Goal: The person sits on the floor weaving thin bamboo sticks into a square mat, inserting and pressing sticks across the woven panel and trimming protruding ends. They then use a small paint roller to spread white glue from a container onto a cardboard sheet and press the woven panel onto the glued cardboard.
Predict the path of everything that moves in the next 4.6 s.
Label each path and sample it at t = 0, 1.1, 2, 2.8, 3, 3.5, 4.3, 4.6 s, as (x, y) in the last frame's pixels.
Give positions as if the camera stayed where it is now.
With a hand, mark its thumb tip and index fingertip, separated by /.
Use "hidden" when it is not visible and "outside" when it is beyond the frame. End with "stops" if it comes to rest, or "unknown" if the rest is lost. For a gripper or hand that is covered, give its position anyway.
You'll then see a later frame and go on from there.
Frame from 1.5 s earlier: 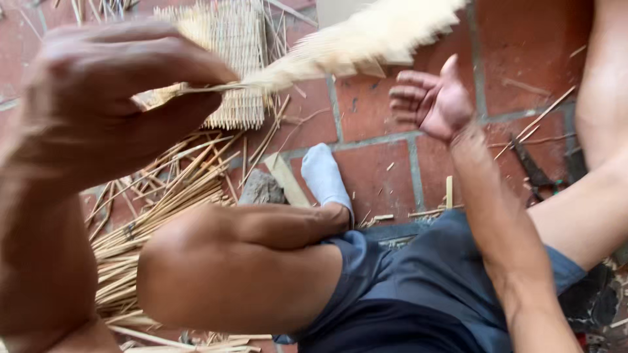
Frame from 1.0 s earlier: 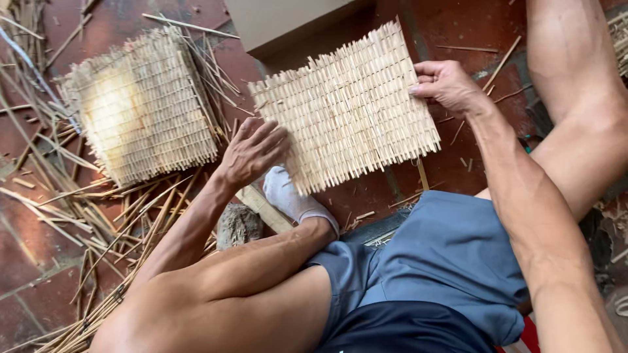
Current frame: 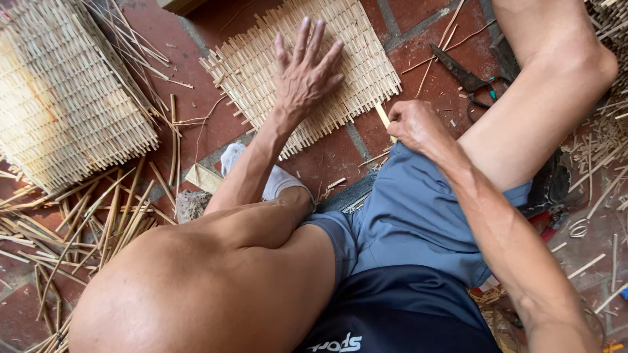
woven bamboo mat: (302, 71) (303, 73) (307, 73) (308, 74) (309, 75) (311, 70) (317, 72) (316, 73)
short flat bamboo strip: (386, 120) (377, 114) (346, 133) (334, 134) (334, 137) (320, 145) (306, 153) (296, 154)
left hand: (346, 81)/(339, 37) (360, 74)/(360, 35) (336, 87)/(333, 51) (343, 104)/(334, 51) (342, 105)/(335, 52) (324, 98)/(314, 52) stops
right hand: (394, 127)/(394, 122) (386, 114)/(388, 124) (358, 142)/(365, 145) (348, 136)/(353, 136) (350, 137)/(355, 142) (339, 150)/(345, 149) (331, 155)/(335, 159) (318, 157)/(324, 155)

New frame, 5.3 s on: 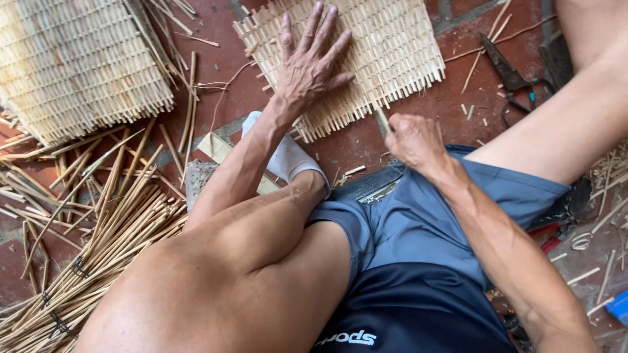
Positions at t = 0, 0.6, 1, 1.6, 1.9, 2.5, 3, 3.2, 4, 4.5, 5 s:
woven bamboo mat: (341, 51) (339, 57) (338, 53) (344, 52) (352, 60) (351, 62) (349, 64) (350, 64) (353, 66) (358, 62) (361, 61)
short flat bamboo strip: (384, 123) (388, 118) (425, 106) (440, 108) outside outside outside outside outside outside outside
left hand: (356, 76)/(354, 24) (385, 75)/(391, 32) (406, 66)/(414, 21) (407, 81)/(422, 39) (418, 105)/(431, 52) (416, 107)/(430, 56) (418, 108)/(431, 56) (418, 106)/(431, 53) (417, 107)/(433, 54) (389, 95)/(386, 41) (388, 93)/(386, 41)
right hand: (386, 130)/(393, 131) (395, 126)/(399, 131) (429, 114)/(434, 117) (443, 116)/(448, 77) outside outside outside outside outside outside outside

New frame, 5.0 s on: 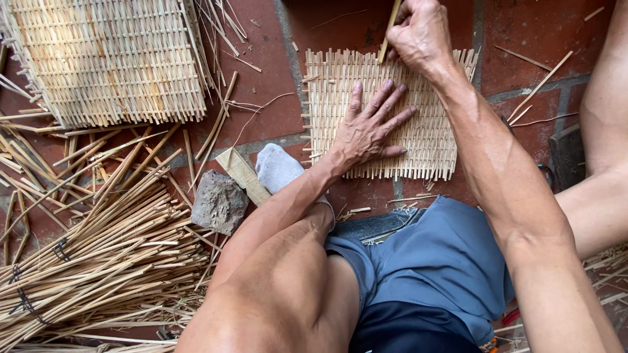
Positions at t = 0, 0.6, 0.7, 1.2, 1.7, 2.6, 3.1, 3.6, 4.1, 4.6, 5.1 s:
short flat bamboo strip: (389, 31) (369, 28) (362, 26) (358, 34) (354, 19) (375, 32) (495, 84) (497, 92) stops
left hand: (406, 150)/(414, 104) (406, 149)/(415, 104) (407, 148)/(415, 102) (409, 150)/(419, 104) (409, 150)/(416, 102) (407, 153)/(416, 105) (362, 150)/(355, 115) (346, 149)/(346, 117) (351, 144)/(351, 114) stops
right hand: (398, 24)/(392, 24) (382, 18)/(378, 21) (373, 19)/(368, 22) (374, 25)/(368, 26) (368, 2)/(359, 12) (390, 13)/(381, 12) (499, 86)/(500, 78) (400, 94)/(385, 89) (368, 158)/(369, 165) (365, 160)/(369, 165) (364, 167)/(363, 167)

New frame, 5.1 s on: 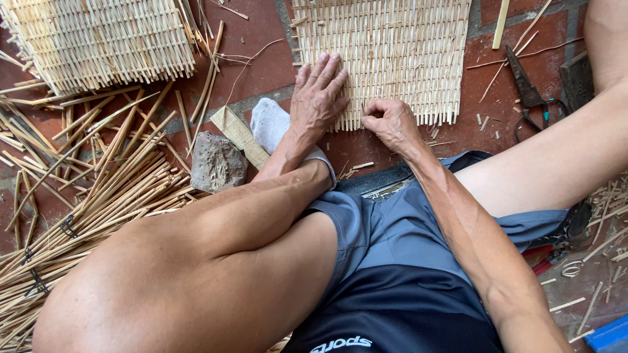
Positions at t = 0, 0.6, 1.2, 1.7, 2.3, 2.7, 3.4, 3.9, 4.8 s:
woven bamboo mat: (381, 57) (380, 58) (377, 63) (392, 50) (394, 45) (382, 46) (386, 44) (379, 47) (379, 47)
left hand: (350, 99)/(347, 67) (344, 100)/(344, 71) (350, 125)/(361, 105) (357, 133)/(372, 106) (367, 113)/(374, 92) (355, 119)/(365, 97) (309, 68)/(300, 47) (283, 53)/(283, 35) (275, 49)/(276, 32)
right hand: (364, 119)/(363, 121) (368, 130)/(361, 145) (356, 134)/(351, 138) (361, 144)/(354, 140) (364, 131)/(360, 137) (374, 154)/(378, 139) (467, 60)/(472, 46) (468, 56)/(472, 45) (481, 54)/(475, 42)

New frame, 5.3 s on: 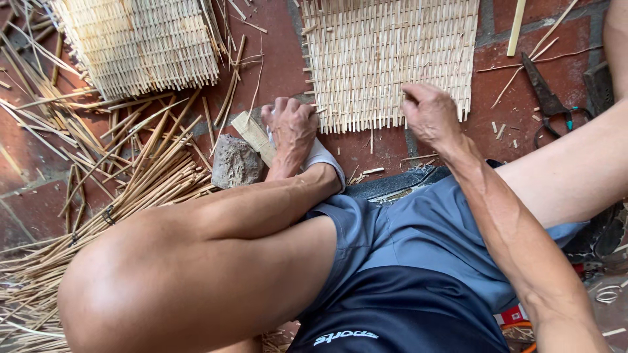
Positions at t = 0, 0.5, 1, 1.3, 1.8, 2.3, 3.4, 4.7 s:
woven bamboo mat: (391, 57) (391, 57) (392, 51) (393, 52) (391, 53) (395, 56) (402, 49) (399, 55)
small thin bamboo piece: hidden hidden hidden (337, 109) (341, 125) (345, 143) (351, 148) (351, 148)
left hand: (313, 113)/(311, 109) (316, 111)/(312, 110) (322, 106)/(325, 100) (323, 104)/(326, 98) (314, 100)/(307, 89) (336, 116)/(332, 100) (338, 116)/(341, 107) (318, 109)/(317, 117)
right hand: (414, 97)/(406, 90) (338, 109)/(343, 121) (335, 113)/(339, 120) (339, 117)/(342, 120) (343, 134)/(341, 129) (344, 145)/(345, 141) (367, 120)/(355, 107) (337, 115)/(360, 99)

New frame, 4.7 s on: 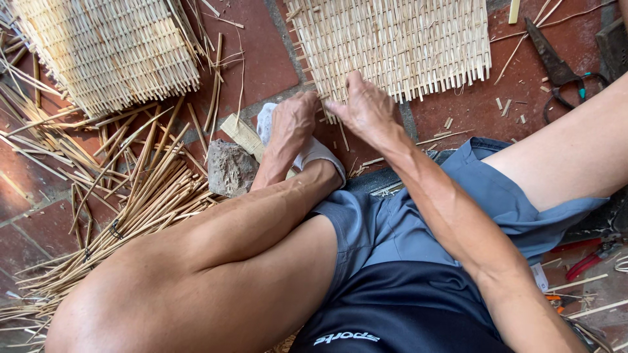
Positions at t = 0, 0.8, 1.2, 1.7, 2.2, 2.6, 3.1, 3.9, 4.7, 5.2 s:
woven bamboo mat: (391, 29) (392, 23) (393, 17) (394, 24) (391, 22) (388, 24) (378, 27) stops
left hand: (310, 99)/(309, 107) (270, 64)/(265, 60) (283, 1)/(283, 3) (293, 15)/(289, 8) (296, 22)/(288, 12) (285, 31)/(285, 22) (289, 30)/(288, 25) (309, 63)/(302, 48) (304, 75)/(293, 50) (301, 84)/(296, 65)
right hand: (331, 103)/(352, 82) (364, 63)/(363, 65) (319, 4)/outside outside (322, 13)/outside (331, 16)/outside outside outside outside outside

